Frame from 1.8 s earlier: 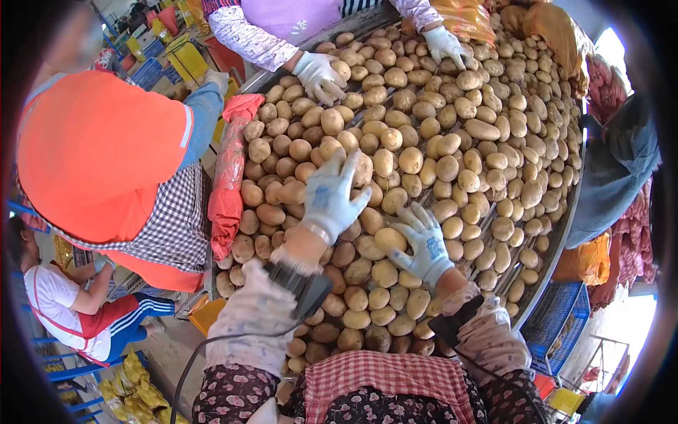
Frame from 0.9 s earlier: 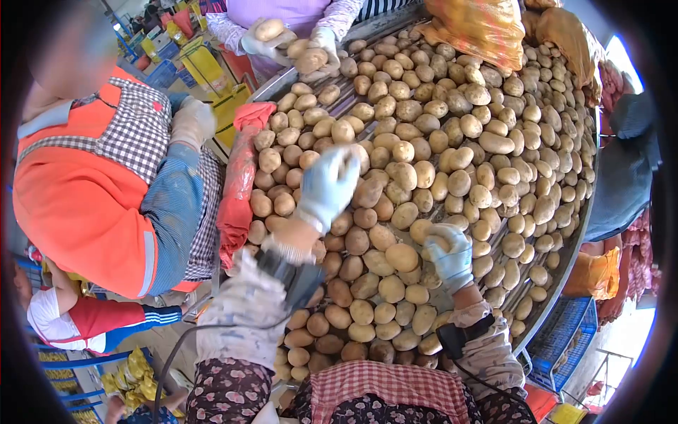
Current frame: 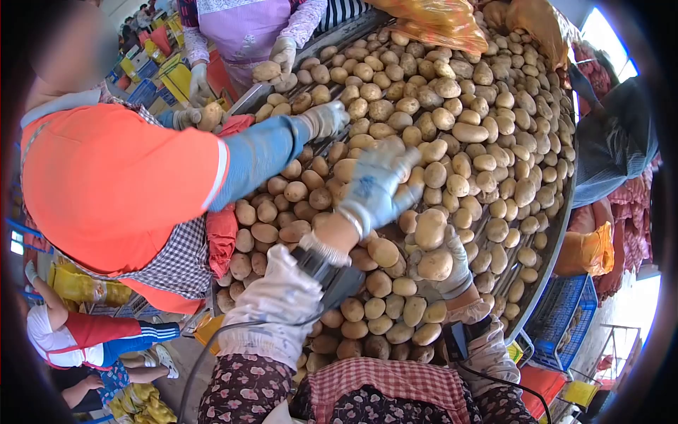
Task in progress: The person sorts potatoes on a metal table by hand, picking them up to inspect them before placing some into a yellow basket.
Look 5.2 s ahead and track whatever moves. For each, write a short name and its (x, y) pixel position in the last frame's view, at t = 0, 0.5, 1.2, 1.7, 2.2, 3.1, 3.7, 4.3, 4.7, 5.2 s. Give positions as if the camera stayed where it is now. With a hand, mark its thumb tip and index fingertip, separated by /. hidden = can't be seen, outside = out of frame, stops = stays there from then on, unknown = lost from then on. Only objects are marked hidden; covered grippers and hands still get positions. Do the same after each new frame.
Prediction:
handful of potatoes: (432, 246) (452, 269) (440, 274) (519, 366) (505, 375) (521, 376) hidden hidden hidden hidden
large round potato: (408, 178) (405, 180) (422, 266) (516, 355) hidden hidden hidden hidden hidden hidden
left hand: (416, 188)/(414, 152) (408, 190)/(407, 167) (363, 280)/(364, 244) (382, 276)/(374, 236) (378, 321)/(379, 284) (388, 292)/(383, 262) (392, 352)/(390, 315) (397, 333)/(395, 307) (416, 304)/(412, 264) (411, 282)/(406, 250)
right hand: (456, 227)/(416, 224) (477, 253)/(444, 245) (473, 270)/(454, 253) (524, 371)/(536, 346) (524, 373)/(512, 360) (535, 369)/(521, 370) (495, 296)/(502, 274) (454, 253)/(459, 239) (443, 225)/(455, 202) (441, 221)/(456, 206)

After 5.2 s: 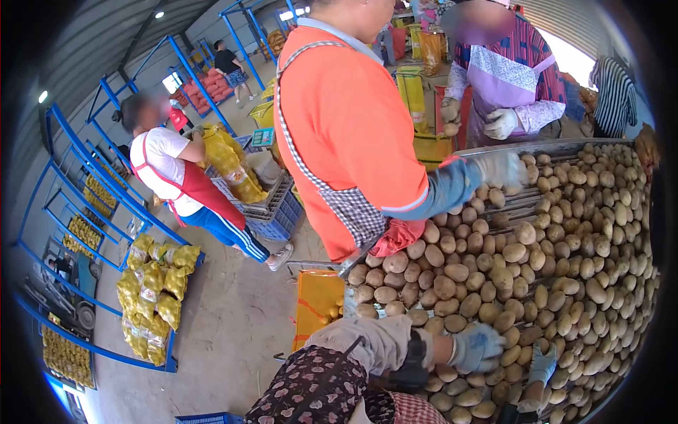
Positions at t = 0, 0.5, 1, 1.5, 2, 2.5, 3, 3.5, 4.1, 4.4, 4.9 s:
handful of potatoes: hidden hidden (536, 368) (538, 367) (541, 377) (526, 378) (510, 385) (510, 384) hidden hidden hidden
left hand: (495, 362)/(508, 340) (477, 362)/(493, 330) (507, 350)/(519, 328) (518, 317)/(528, 300) (518, 250)/(520, 237) (498, 293)/(500, 271) (472, 257)/(474, 240) (458, 265)/(457, 239) (456, 299)/(464, 275) (451, 314)/(460, 293) (464, 285)/(469, 264)
right hand: (535, 343)/(550, 341) (555, 359)/(556, 344) (554, 355)/(541, 353) (557, 355)/(542, 353) (562, 370)/(547, 353) (549, 374)/(539, 357) (541, 372)/(517, 365) (542, 369)/(518, 347) (479, 307)/(496, 302) (482, 318)/(489, 315) (481, 339)/(494, 329)

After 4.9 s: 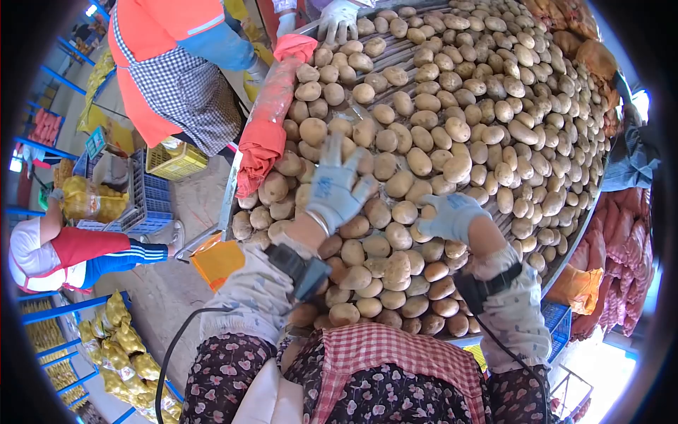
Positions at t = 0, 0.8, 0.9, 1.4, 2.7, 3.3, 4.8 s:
handful of potatoes: (428, 215) (488, 289) (480, 298) (472, 323) (457, 316) (463, 314) (454, 318)
left hand: (368, 179)/(361, 151) (345, 191)/(335, 165) (345, 200)/(335, 174) (350, 209)/(335, 178) (315, 184)/(291, 171) (296, 166)/(291, 180) (473, 301)/(487, 286)
right hand: (421, 230)/(427, 209) (513, 279)/(491, 263) (514, 285)/(493, 272) (506, 312)/(484, 296) (491, 298)/(462, 284) (500, 298)/(474, 283) (487, 292)/(461, 281)

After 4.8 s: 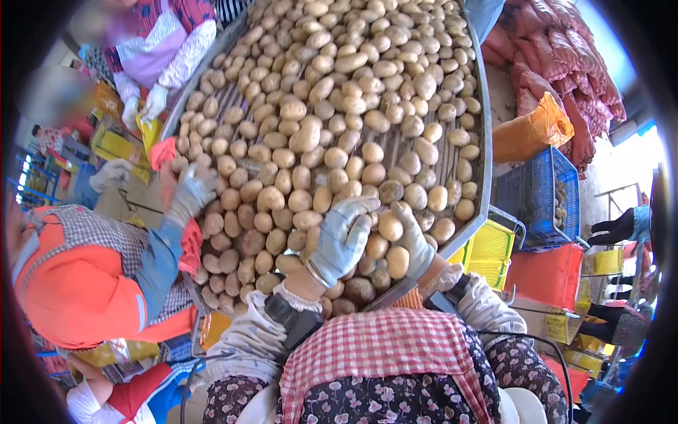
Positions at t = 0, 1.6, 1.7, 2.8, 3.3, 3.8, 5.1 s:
handful of potatoes: hidden hidden hidden hidden hidden (332, 162) (350, 147)
left hand: (369, 218)/(375, 197) (515, 239)/(523, 221) (504, 232)/(512, 214) (301, 201)/(291, 181) (295, 249)/(271, 220) (259, 188)/(238, 165) (219, 127)/(205, 125)
right hand: (396, 200)/(367, 211) (567, 278)/(563, 269) (563, 258)/(557, 251) (367, 206)/(360, 184) (385, 181)/(371, 185) (324, 165)/(324, 156) (345, 159)/(351, 132)

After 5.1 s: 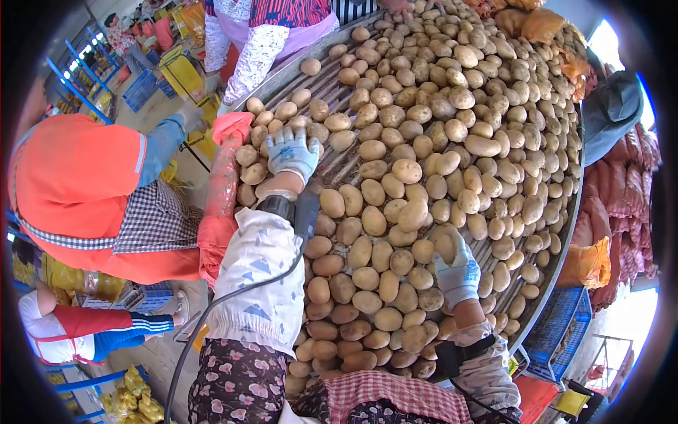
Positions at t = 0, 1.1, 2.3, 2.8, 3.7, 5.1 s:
handful of potatoes: (445, 246) (476, 297) (459, 287) (462, 286) (533, 411) hidden
left hand: (314, 138)/(298, 123) (400, 242)/(391, 207) (426, 236)/(427, 212) (390, 312)/(400, 276) (355, 303)/(365, 275) (326, 379)/(298, 355)
right hand: (435, 256)/(453, 230) (504, 276)/(469, 271) (447, 294)/(466, 275) (454, 292)/(473, 276) (540, 417)/(542, 410) (370, 387)/(349, 367)

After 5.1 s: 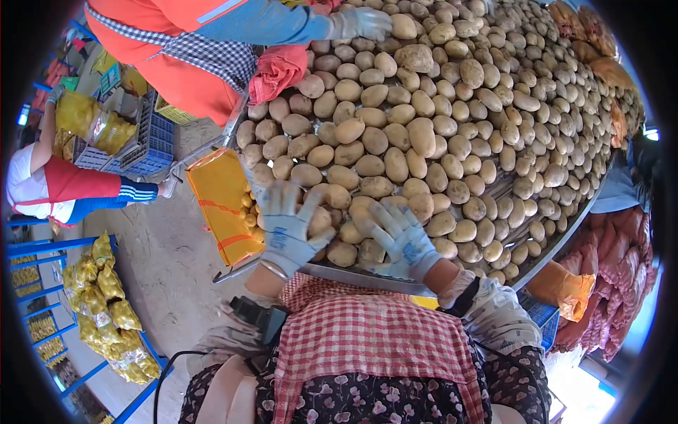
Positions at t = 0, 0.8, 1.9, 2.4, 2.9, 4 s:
left hand: (332, 236)/(319, 190) (314, 201)/(307, 166) (355, 160)/(343, 138) (440, 227)/(438, 192) (436, 213)/(440, 172) (332, 119)/(320, 97)
right hand: (375, 264)/(366, 224) (379, 256)/(373, 235) (394, 258)/(396, 222) (439, 201)/(431, 194) (472, 216)/(459, 218) (464, 191)/(464, 181)

